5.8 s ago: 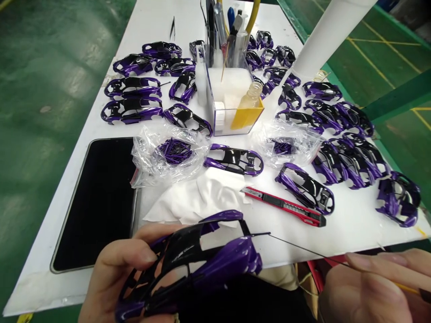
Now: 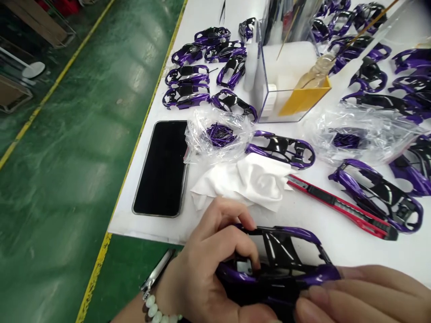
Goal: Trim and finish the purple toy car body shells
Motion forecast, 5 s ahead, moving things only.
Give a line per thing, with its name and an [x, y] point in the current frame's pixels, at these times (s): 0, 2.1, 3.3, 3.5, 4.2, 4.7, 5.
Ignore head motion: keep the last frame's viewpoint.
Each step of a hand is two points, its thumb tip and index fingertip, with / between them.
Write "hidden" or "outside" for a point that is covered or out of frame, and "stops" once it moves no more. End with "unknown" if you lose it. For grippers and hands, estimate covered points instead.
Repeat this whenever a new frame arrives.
purple and black toy car shell: [277, 267] [278, 268] [283, 271] [284, 274] [288, 282] [296, 293] [296, 294]
left hand: outside/[251, 272] [261, 295]/[256, 289] [264, 292]/[258, 285] [268, 294]/[267, 286] [283, 308]/[269, 301] [293, 315]/[270, 319] [293, 309]/[271, 316]

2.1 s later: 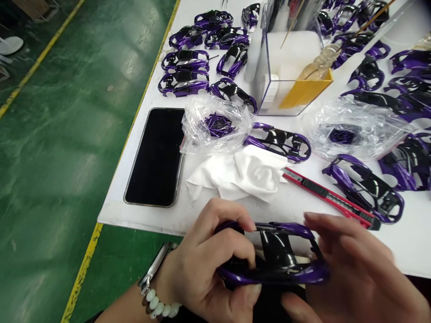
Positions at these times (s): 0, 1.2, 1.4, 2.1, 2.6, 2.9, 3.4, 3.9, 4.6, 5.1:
purple and black toy car shell: [271, 255] [275, 257] [277, 260] [279, 267] [287, 277] [287, 278] [294, 294] [303, 285] [320, 290] [328, 289]
left hand: [253, 280]/[249, 274] [256, 277]/[251, 271] [260, 279]/[259, 271] [274, 291]/[261, 285] [283, 297]/[261, 301] [283, 292]/[262, 299] [294, 318]/outside [287, 322]/[285, 313] outside outside/[315, 322]
right hand: [290, 275]/[342, 236] [270, 275]/[288, 243] [272, 277]/[296, 251] [287, 284]/[312, 265] [294, 295]/[323, 289] [293, 293]/[319, 284] outside/[333, 271] [314, 282]/[338, 256] [295, 281]/[355, 257] [301, 287]/[373, 265]

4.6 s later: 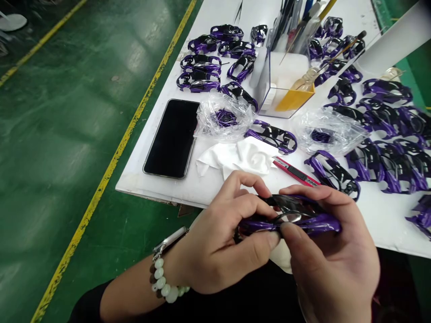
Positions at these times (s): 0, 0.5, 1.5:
purple and black toy car shell: [288, 218] [293, 217] [296, 204]
left hand: [283, 240]/[279, 233] [280, 240]/[283, 233] [283, 217]/[285, 217]
right hand: [274, 220]/[310, 197] [278, 221]/[319, 200] [280, 203]/[317, 182]

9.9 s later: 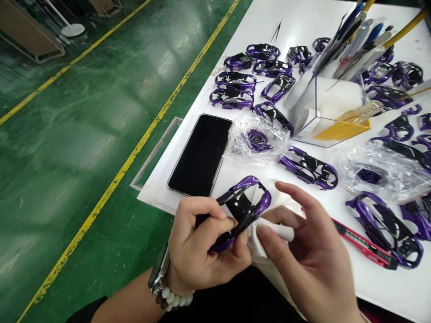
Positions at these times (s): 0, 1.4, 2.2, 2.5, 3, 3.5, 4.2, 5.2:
purple and black toy car shell: [236, 212] [203, 237] [280, 291] [290, 300] outside outside [335, 309] outside
white wiping cloth: [268, 238] [241, 168] stops
red utility knife: [362, 244] [313, 221] [336, 229] [332, 232] [316, 207] stops
left hand: [235, 225]/[237, 228] [187, 245]/[176, 266] [262, 308]/outside [274, 319]/outside outside outside outside outside
right hand: [264, 223]/[276, 189] [313, 229]/[315, 211] [344, 248]/[346, 237] [341, 257]/[348, 228] outside/[333, 279] outside/[351, 306] [326, 307]/[346, 272] unknown

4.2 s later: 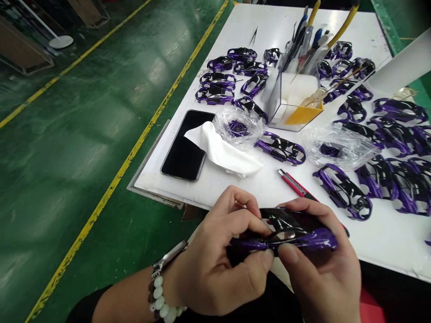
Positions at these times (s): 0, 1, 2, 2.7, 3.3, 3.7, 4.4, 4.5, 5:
purple and black toy car shell: [283, 233] [300, 253] [291, 228] [290, 225] [288, 231] [286, 228] [313, 302] outside outside
left hand: [265, 254]/[271, 251] [280, 285]/[282, 274] [275, 264]/[283, 244] [270, 253]/[276, 236] [275, 246]/[271, 246] [282, 254]/[270, 239] outside/[300, 302] outside outside/[224, 320]
right hand: [276, 232]/[292, 208] [290, 266]/[315, 221] [284, 241]/[302, 197] [304, 230]/[302, 200] [298, 234]/[301, 201] [326, 232]/[299, 202] [394, 318]/[338, 256] outside/[339, 269] outside

